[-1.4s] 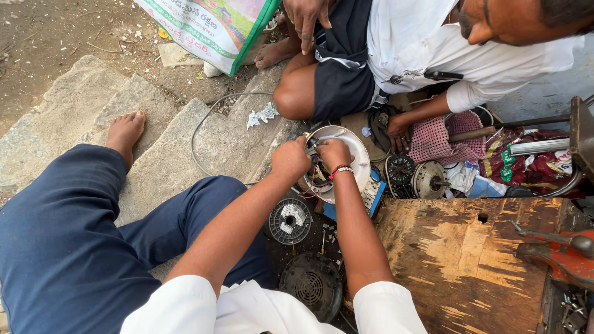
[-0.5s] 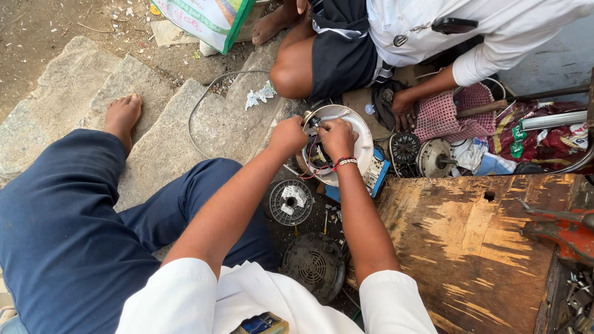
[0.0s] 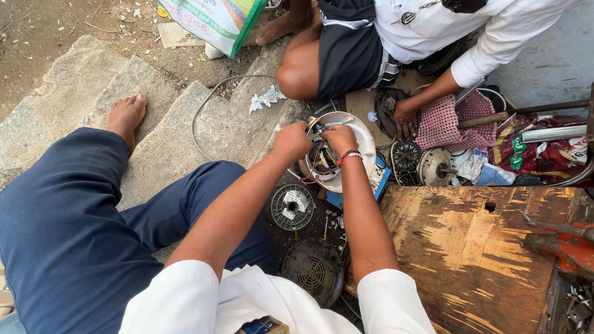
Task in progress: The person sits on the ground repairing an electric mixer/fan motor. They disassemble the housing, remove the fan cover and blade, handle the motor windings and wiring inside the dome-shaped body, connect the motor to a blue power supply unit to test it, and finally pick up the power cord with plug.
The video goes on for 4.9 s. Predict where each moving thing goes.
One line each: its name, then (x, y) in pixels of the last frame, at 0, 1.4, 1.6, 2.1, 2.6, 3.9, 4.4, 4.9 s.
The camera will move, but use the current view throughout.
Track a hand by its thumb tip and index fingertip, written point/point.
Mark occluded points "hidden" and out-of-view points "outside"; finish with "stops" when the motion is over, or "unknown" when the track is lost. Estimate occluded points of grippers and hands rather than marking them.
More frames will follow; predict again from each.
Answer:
grey test lead cable: (194, 121) (197, 120) (197, 120) (196, 121) (197, 120) (193, 133) (193, 133) (184, 131)
left hand: (306, 139)/(307, 130) (309, 135)/(310, 131) (311, 135)/(311, 131) (311, 135)/(309, 130) (309, 138)/(308, 134) (303, 185)/(308, 175) (294, 179)/(299, 175) (260, 144)/(263, 142)
right hand: (319, 133)/(320, 132) (322, 130)/(326, 130) (323, 130)/(326, 128) (321, 133)/(324, 133) (323, 134)/(324, 134) (318, 155)/(316, 153) (319, 161)/(317, 151) (368, 188)/(367, 183)

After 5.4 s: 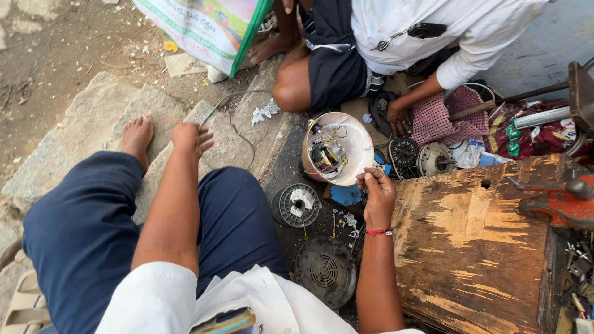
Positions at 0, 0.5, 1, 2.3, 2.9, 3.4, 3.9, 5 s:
grey test lead cable: (212, 111) (198, 129) (197, 129) (202, 126) (198, 127) (198, 133) stops
left hand: (199, 117)/(203, 116) (278, 131)/(278, 131) (313, 136)/(307, 124) (322, 126)/(315, 119) (313, 122)/(300, 102) (233, 177)/(229, 169) (248, 181)/(246, 172) (309, 146)/(301, 134)
right hand: (368, 174)/(366, 170) (351, 160)/(347, 154) (319, 139)/(321, 135) (320, 134)/(321, 134) (334, 134)/(335, 131) (334, 123)/(336, 119) (343, 138)/(341, 131) (355, 162)/(355, 162)

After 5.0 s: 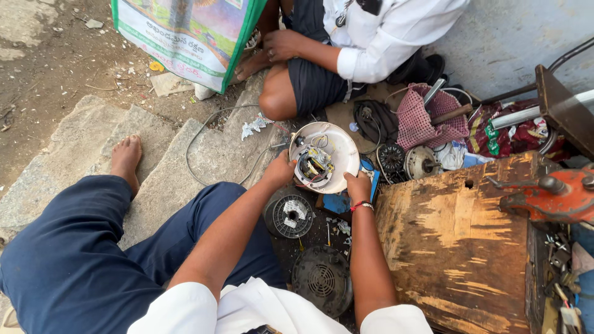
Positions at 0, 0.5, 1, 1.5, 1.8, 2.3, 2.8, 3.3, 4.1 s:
white dome-shaped mixer housing with motor: (324, 158) (304, 151) (299, 156) (310, 148) (331, 174) (327, 219) (331, 225) (331, 242) (323, 231)
left hand: (298, 159)/(290, 147) (279, 164)/(271, 150) (275, 166)/(272, 161) (287, 181)/(280, 178) (281, 181)/(264, 161) (290, 235)/(275, 224) (289, 228)/(285, 226) (295, 232)/(276, 221) outside
right hand: (345, 171)/(345, 171) (336, 157)/(336, 153) (333, 153)/(332, 144) (347, 134)/(342, 123) (367, 149)/(360, 135) (330, 189)/(325, 179) (336, 188)/(338, 174) (323, 282)/(326, 272) (318, 268)/(324, 265)

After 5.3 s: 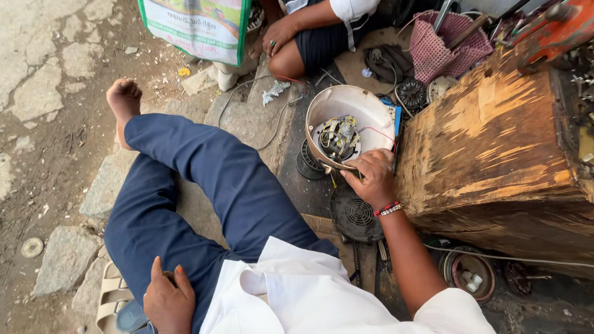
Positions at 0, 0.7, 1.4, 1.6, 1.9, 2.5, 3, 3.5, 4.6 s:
white dome-shaped mixer housing with motor: (350, 128) (350, 126) (348, 130) (348, 131) (348, 130) (329, 120) (333, 125) (345, 119) (345, 117)
left hand: (180, 266)/(159, 258) (180, 265)/(172, 262) (319, 106)/(307, 101) (312, 111)/(304, 112) (306, 120)/(298, 125) (292, 131)/(289, 137) (294, 133)/(290, 136) (343, 144)/(335, 133) (320, 123)/(316, 115)
right hand: (343, 171)/(349, 166) (342, 174)/(348, 166) (381, 168)/(388, 159) (375, 156)/(379, 148) (387, 146)/(383, 135) (371, 117)/(365, 105) (379, 146)/(374, 135) (384, 155)/(385, 144) (358, 146)/(357, 134)

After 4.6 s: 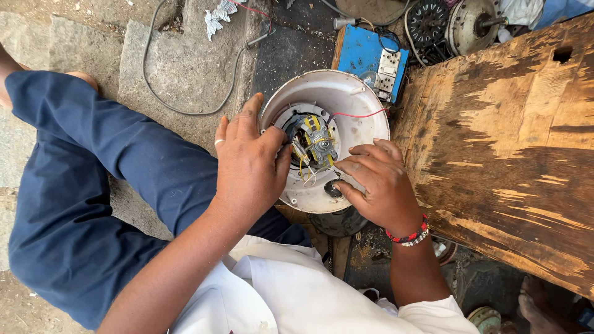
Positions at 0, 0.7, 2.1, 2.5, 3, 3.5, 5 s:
left hand: (285, 153)/(279, 140) (289, 191)/(285, 183) (269, 130)/(260, 124) (274, 137)/(263, 119) (276, 146)/(270, 128) (279, 134)/(271, 122) (273, 220)/(276, 209)
right hand: (338, 185)/(339, 168) (371, 182)/(376, 179) (378, 187)/(384, 184) (385, 188)/(393, 183) (315, 151)/(309, 145) (333, 213)/(340, 209) (305, 215)/(304, 209)

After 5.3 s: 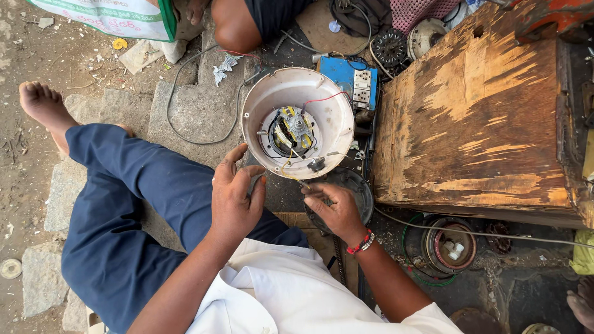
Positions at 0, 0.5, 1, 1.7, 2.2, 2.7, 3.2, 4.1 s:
left hand: (262, 181)/(260, 169) (228, 172)/(226, 165) (187, 178)/(184, 172) (183, 191)/(182, 184) (191, 194)/(191, 186) (209, 191)/(211, 183) (237, 157)/(233, 146) (251, 141)/(246, 128)
right hand: (308, 200)/(306, 190) (361, 126)/(365, 119) (340, 89)/(342, 85) (330, 72)/(323, 69) (330, 68)/(323, 65) (331, 76)/(325, 63) (339, 81)/(333, 69) (334, 82)/(333, 77)

